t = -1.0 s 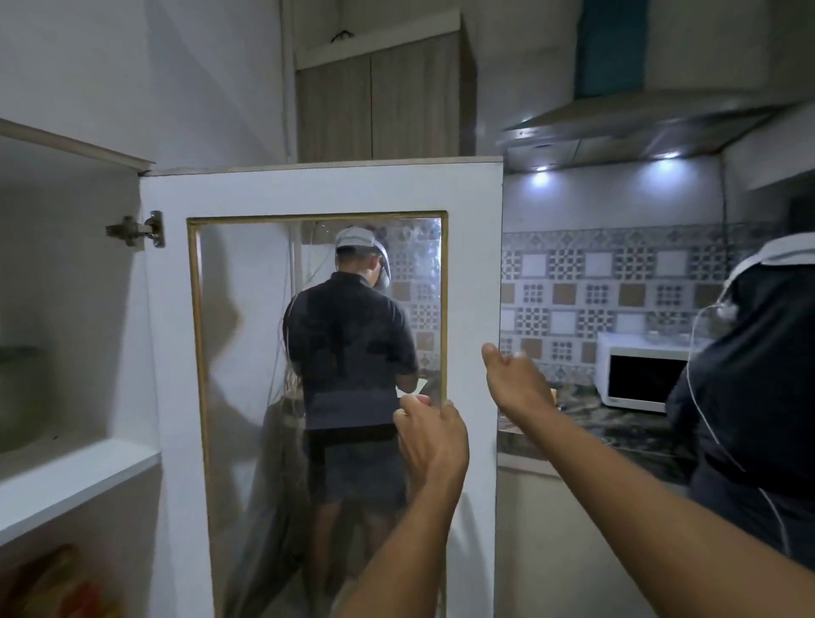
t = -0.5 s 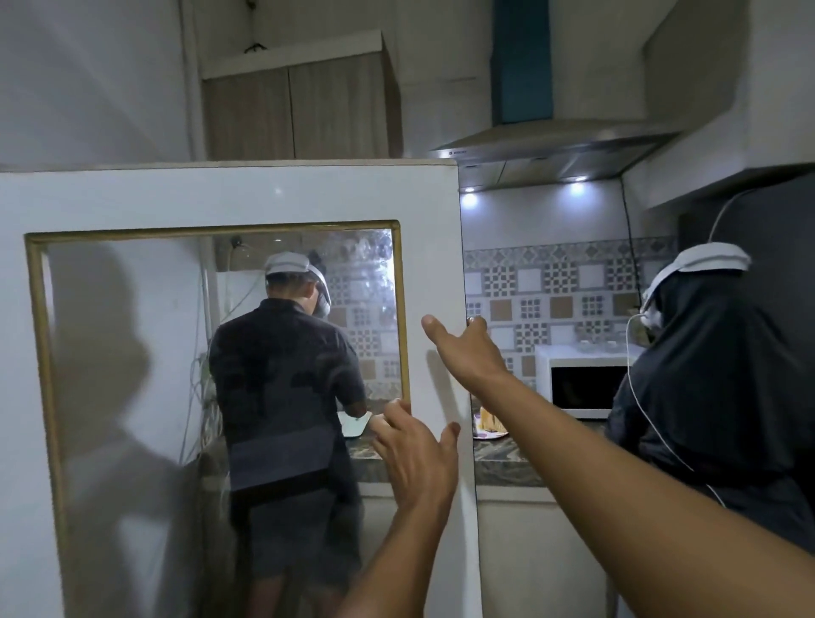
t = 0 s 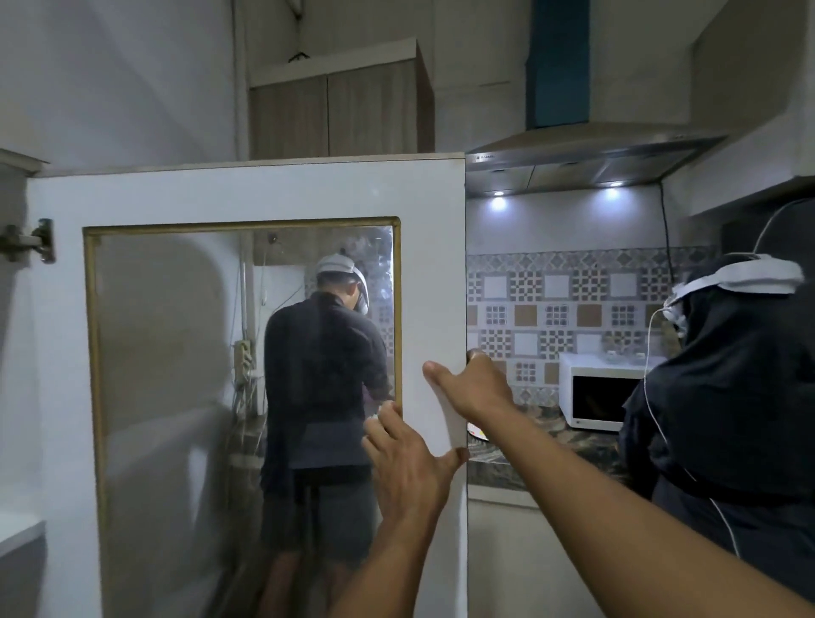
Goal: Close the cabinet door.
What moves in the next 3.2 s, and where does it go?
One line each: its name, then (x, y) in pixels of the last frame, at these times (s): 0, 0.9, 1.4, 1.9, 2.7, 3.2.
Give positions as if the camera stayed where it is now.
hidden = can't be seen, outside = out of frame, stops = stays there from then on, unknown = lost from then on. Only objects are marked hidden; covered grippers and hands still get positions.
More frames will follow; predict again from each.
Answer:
wood-framed glass cabinet door: (248, 414) outside hidden outside outside outside

